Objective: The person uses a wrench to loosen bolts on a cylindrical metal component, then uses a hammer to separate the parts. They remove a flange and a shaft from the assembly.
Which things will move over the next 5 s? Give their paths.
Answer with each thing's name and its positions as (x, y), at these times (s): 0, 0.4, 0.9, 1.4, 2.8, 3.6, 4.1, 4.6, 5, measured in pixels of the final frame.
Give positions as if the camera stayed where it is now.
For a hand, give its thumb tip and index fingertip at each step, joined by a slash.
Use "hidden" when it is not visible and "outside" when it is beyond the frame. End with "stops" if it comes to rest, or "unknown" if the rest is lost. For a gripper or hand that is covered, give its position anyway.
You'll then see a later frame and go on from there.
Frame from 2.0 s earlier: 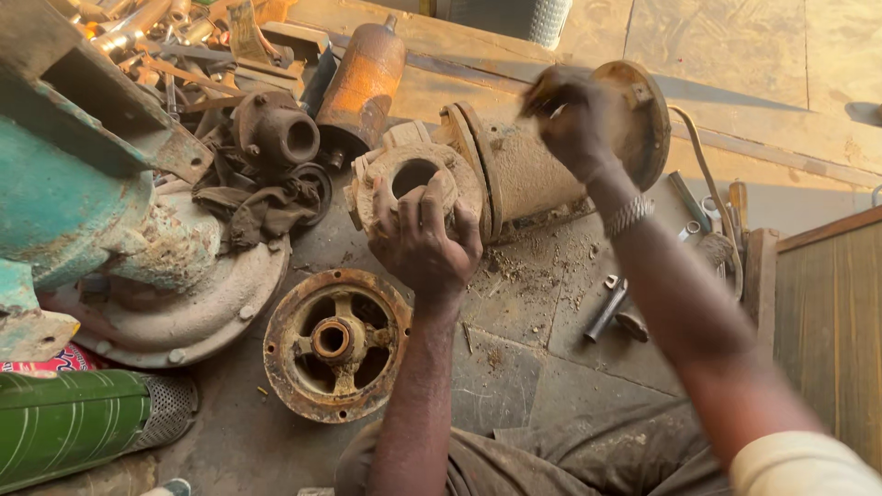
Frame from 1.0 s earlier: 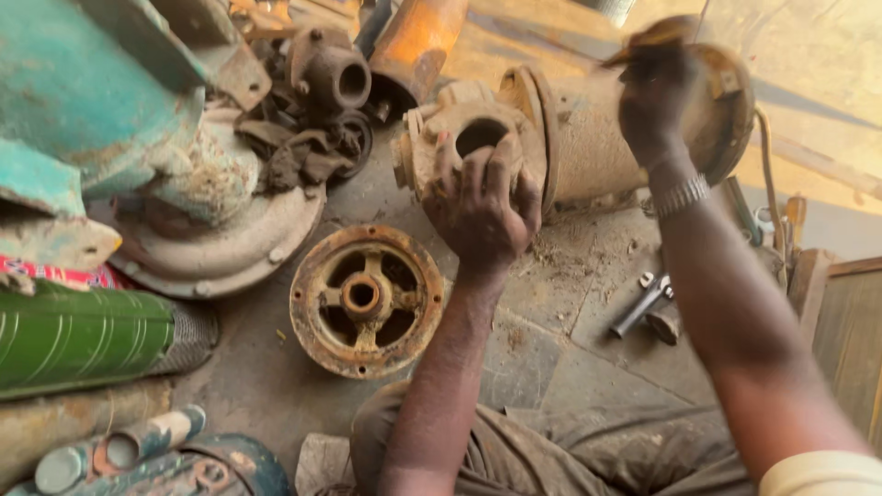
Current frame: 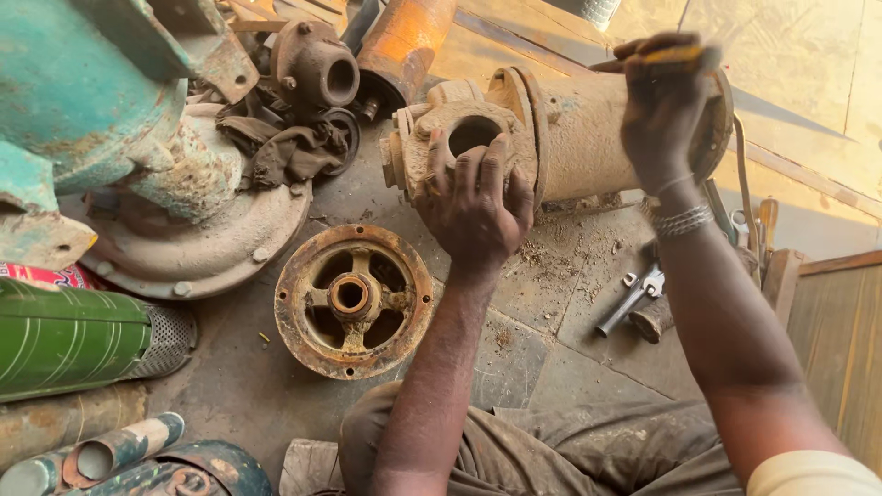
beige cylindrical motor housing: (606, 135) (606, 135) (606, 135) (606, 135) (606, 135) (606, 135) (607, 119) (621, 107) (597, 158)
beige pump casing with flange and shaft: (459, 145) (458, 147) (459, 145) (449, 146) (507, 140) (517, 141) (561, 133) (571, 142) (543, 203)
short yellow-handled screwdriver: (659, 59) (609, 70) (604, 72) (583, 75) (714, 306) hidden hidden (666, 314) (666, 314)
left hand: (517, 168)/(498, 138) (515, 166)/(494, 135) (510, 163)/(492, 133) (501, 165)/(484, 135) (568, 178)/(522, 132) (548, 192)/(537, 116) (602, 183)/(592, 140) (620, 195)/(593, 144) (570, 229)/(545, 206)
right hand: (618, 68)/(612, 63) (591, 82)/(593, 82) (589, 82)/(592, 76) (566, 89)/(567, 89) (726, 323)/(739, 312) (722, 173)/(752, 153) (723, 91)/(736, 69) unknown

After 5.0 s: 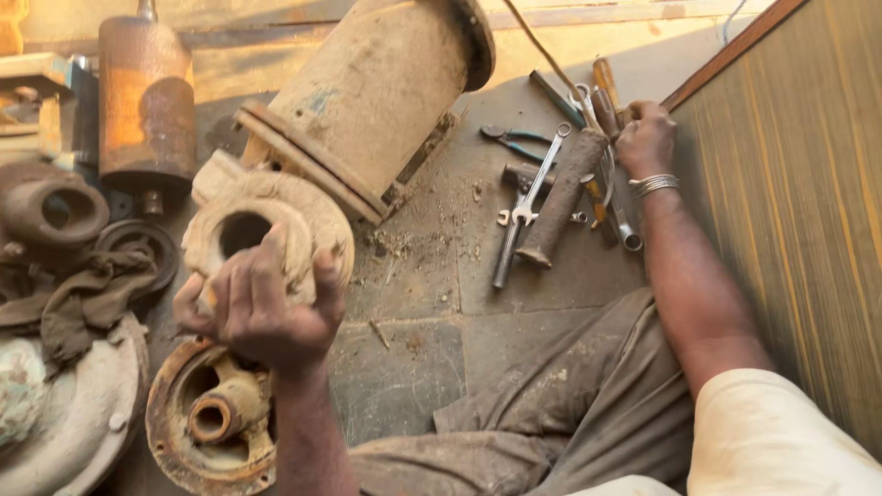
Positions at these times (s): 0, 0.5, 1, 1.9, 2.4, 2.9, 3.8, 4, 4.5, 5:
beige pump casing with flange and shaft: (265, 234) (323, 202) (328, 195) (319, 209) (313, 209) (313, 232) (282, 260) (281, 267) (282, 268) (276, 265)
long amber-handled screwdriver: (608, 94) (602, 85) (601, 85) (545, 122) (535, 95) (620, 113) (434, 295) (408, 362) (376, 401) (452, 151)
steel-handled hammer: (513, 237) (513, 237) (513, 237) (483, 245) stops
silver combination wrench: (542, 174) (542, 174) (542, 174) (522, 209) (519, 216) stops
rusty metal pipe: (562, 197) (562, 197) (562, 197) (567, 229) (565, 236) stops
left hand: (323, 247)/(282, 232) (351, 224)/(328, 213) (353, 218)/(331, 207) (350, 231)/(332, 216) (350, 229)/(332, 214) (348, 247)/(332, 235) (335, 260)/(315, 269) (337, 264)/(316, 274) (334, 265)/(314, 273) (330, 266)/(313, 271)
right hand: (629, 121)/(627, 108) (585, 105)/(609, 83) (582, 99)/(609, 97) (528, 135)/(551, 140) (519, 100)/(540, 108) (628, 120)/(633, 112) (517, 230)/(503, 199) (464, 297)/(454, 270) (428, 330)/(432, 303) (511, 59)/(515, 95)

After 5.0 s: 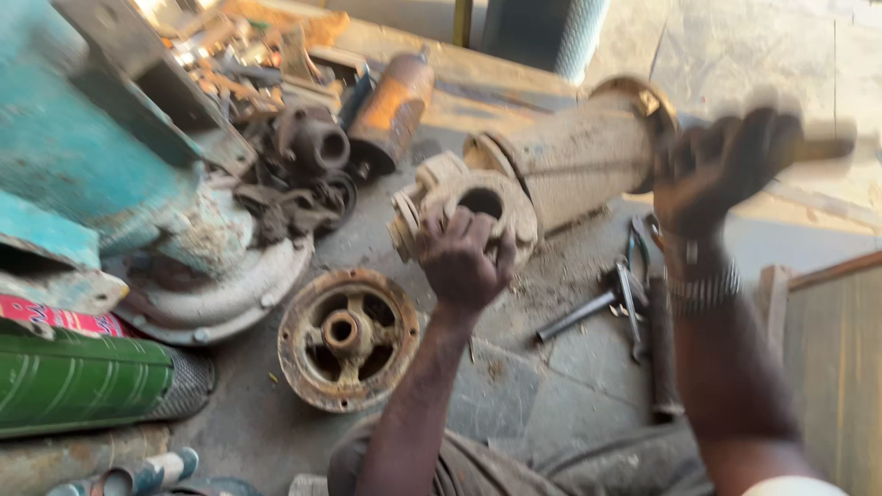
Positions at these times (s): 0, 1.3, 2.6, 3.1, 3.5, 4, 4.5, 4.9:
beige pump casing with flange and shaft: (466, 211) (458, 213) (464, 206) (457, 205) (472, 189) (471, 178) (465, 189) (467, 194)
long amber-handled screwdriver: (689, 154) (701, 174) (677, 169) (668, 171) (629, 151) (636, 109) (669, 220) (692, 297)
left hand: (505, 230)/(487, 230) (496, 233)/(475, 231) (492, 227)/(467, 228) (490, 219)/(465, 224) (507, 210)/(481, 213) (510, 209)/(487, 208) (503, 213)/(479, 219) (504, 220)/(482, 221)
right hand: (758, 114)/(741, 146) (799, 133)/(760, 165) (768, 109)/(724, 149) (772, 104)/(732, 142) (732, 118)/(695, 133) (723, 29)/(691, 63) (848, 133)/(802, 169) (619, 332)/(633, 326)

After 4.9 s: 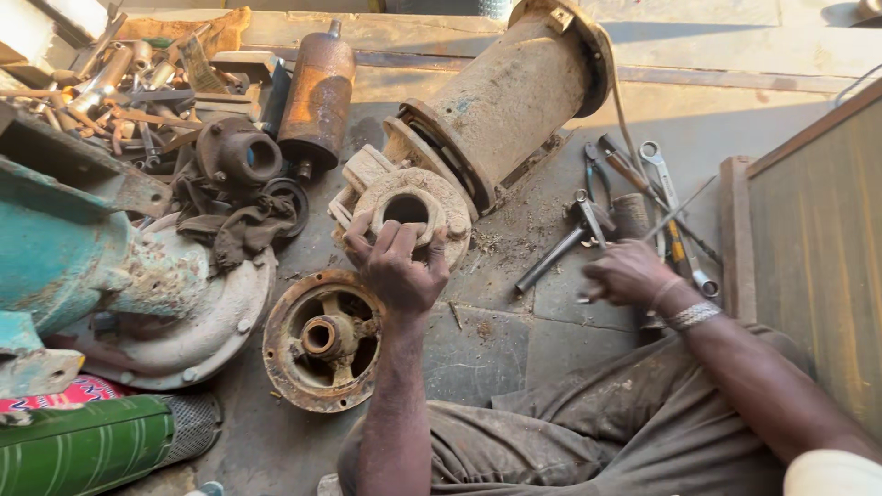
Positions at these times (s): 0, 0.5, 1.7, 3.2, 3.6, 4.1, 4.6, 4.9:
beige cylindrical motor housing: (513, 103) (513, 103) (523, 78) (526, 61) (521, 53) (537, 42) (507, 18) (507, 18)
beige pump casing with flange and shaft: (402, 209) (397, 210) (512, 161) (494, 165) (543, 143) (559, 146) (549, 147) (545, 149)
long amber-handled screwdriver: (655, 231) (691, 231) stops
silver combination wrench: (593, 223) (593, 223) (593, 223) (593, 223) (593, 223) (595, 232) (597, 244) (599, 252)
left hand: (444, 226)/(425, 231) (437, 225)/(422, 225) (477, 158)/(458, 166) (413, 197)/(399, 204) (483, 192)/(471, 193) (506, 203)/(480, 214) (487, 172)/(457, 168) (479, 178)/(448, 175)
right hand: (590, 287)/(602, 278) (568, 237)/(573, 204) (554, 45)/(545, 25) (530, 190)/(552, 159) (598, 116)/(608, 100) (636, 112)/(645, 96) (568, 177)/(571, 164) (587, 251)/(577, 226)

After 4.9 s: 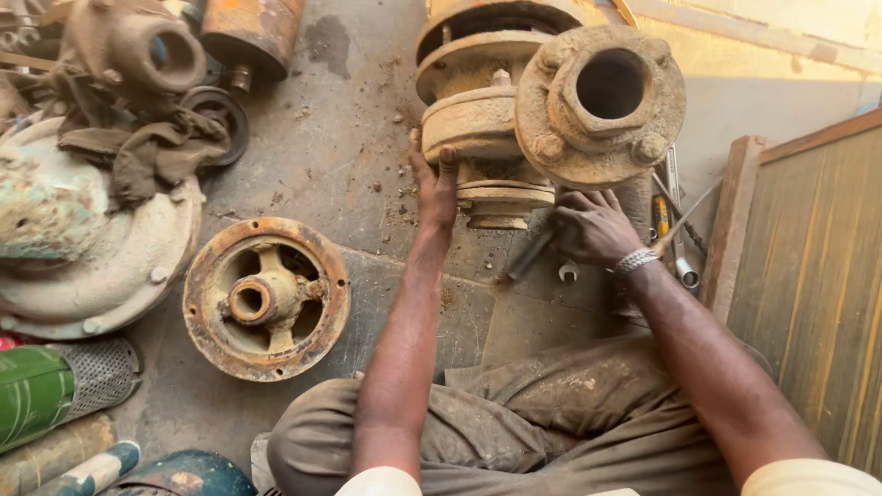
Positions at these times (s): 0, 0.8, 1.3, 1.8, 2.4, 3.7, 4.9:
beige pump casing with flange and shaft: (531, 121) (539, 122) (535, 115) (532, 138) (524, 131) (525, 179) (517, 179)
steel-handled hammer: (531, 251) (619, 188) stops
silver combination wrench: (571, 255) (625, 201) stops
left hand: (443, 152)/(408, 132) (434, 111)/(435, 103) (435, 95)/(436, 97) (423, 115)/(433, 130) (426, 81)/(418, 91) (414, 145)/(428, 150) (463, 105)/(445, 121)
right hand: (557, 246)/(552, 214) (571, 119)/(556, 121) (562, 115)/(549, 114) (563, 126)/(553, 122) (547, 125)/(540, 118) (555, 171)/(554, 157) (552, 173)/(559, 152)

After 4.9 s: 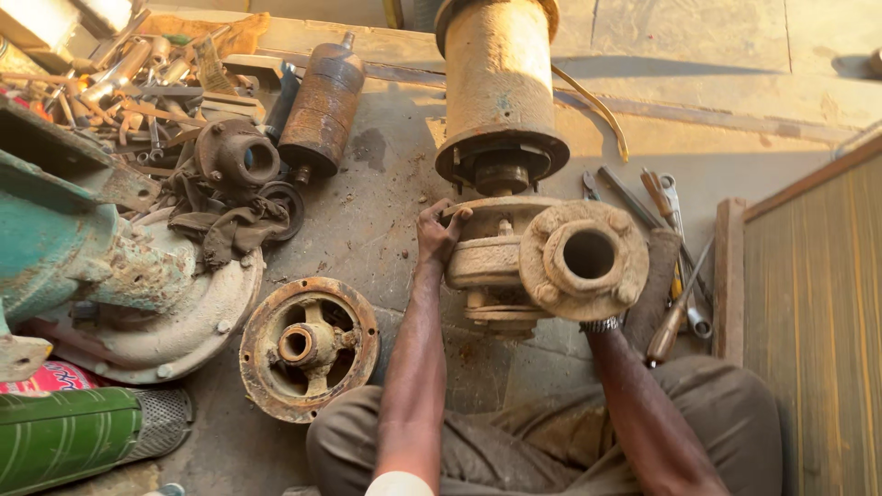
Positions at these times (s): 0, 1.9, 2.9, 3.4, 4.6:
beige pump casing with flange and shaft: (531, 259) hidden (550, 277) (534, 277) (508, 296)
left hand: (476, 200)/(463, 213) outside outside (511, 268)/(487, 244) (502, 308)/(490, 311)

